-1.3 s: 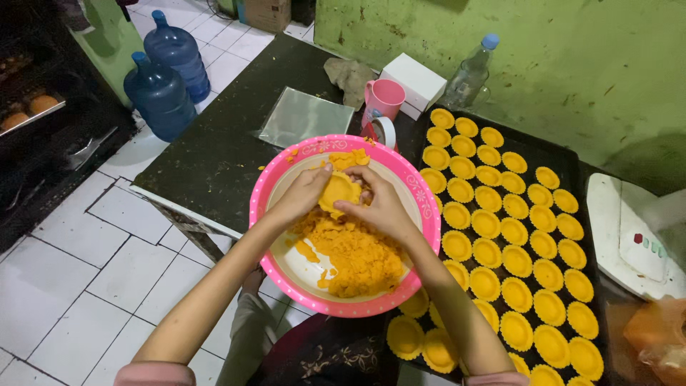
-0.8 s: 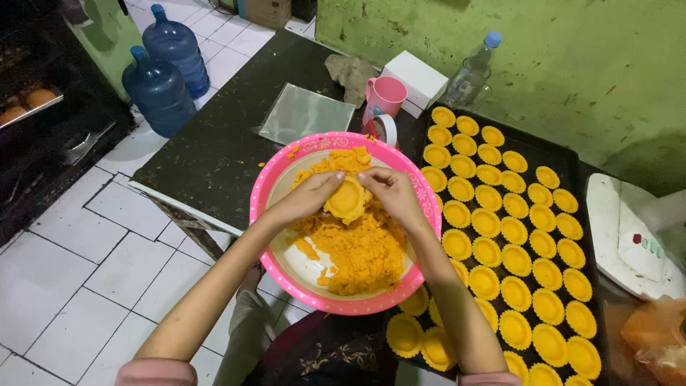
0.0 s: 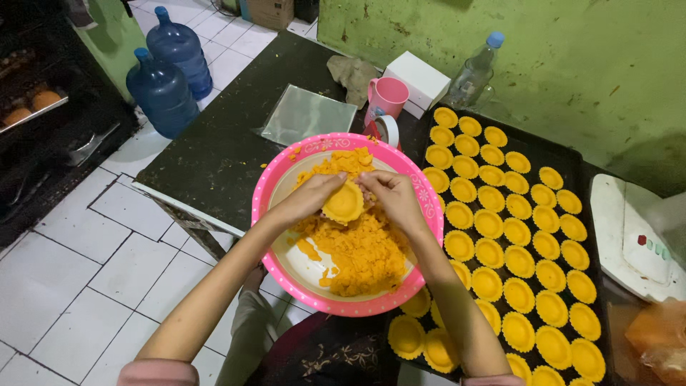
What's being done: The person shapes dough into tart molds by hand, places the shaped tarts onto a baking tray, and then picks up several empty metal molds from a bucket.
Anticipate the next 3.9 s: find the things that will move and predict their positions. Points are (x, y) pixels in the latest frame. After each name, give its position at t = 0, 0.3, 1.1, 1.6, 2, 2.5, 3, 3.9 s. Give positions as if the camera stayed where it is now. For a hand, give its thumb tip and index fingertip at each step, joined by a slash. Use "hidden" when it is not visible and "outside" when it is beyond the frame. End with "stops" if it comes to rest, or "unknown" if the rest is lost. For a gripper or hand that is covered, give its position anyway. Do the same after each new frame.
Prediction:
fluted tart mold lined with yellow dough: (342, 202) (343, 193) (339, 190) (343, 191) (343, 199) (342, 213) (330, 213) (335, 215)
left hand: (348, 172)/(361, 187) (336, 170)/(344, 177) (345, 186)/(353, 170) (332, 161)/(348, 172) (346, 157)/(342, 160) (349, 172)/(353, 174) (336, 161)/(355, 183) (336, 159)/(362, 189)
right hand: (361, 171)/(357, 182) (339, 206)/(347, 174) (365, 176)/(364, 167) (341, 191)/(353, 175) (344, 187)/(347, 180) (341, 197)/(346, 191) (340, 217)/(342, 197) (355, 184)/(355, 178)

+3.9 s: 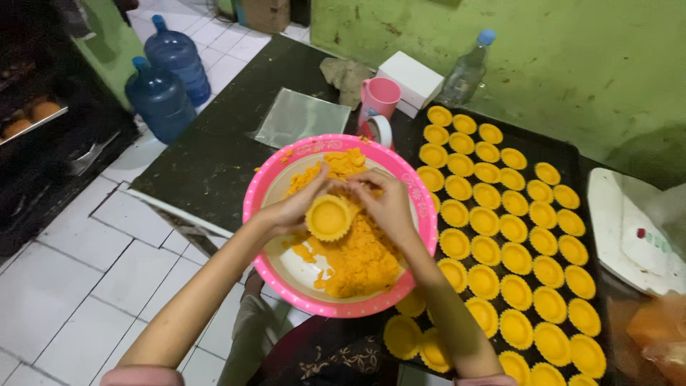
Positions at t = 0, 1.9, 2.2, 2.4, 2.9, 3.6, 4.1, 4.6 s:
fluted tart mold lined with yellow dough: (328, 218) (566, 163) (570, 173) stops
right hand: (348, 186)/(347, 180) (533, 169)/(542, 158) (537, 171)/(535, 165) (521, 175)/(526, 165) (481, 183)/(493, 168) (557, 214)/(563, 205) (475, 325)/(467, 306) outside

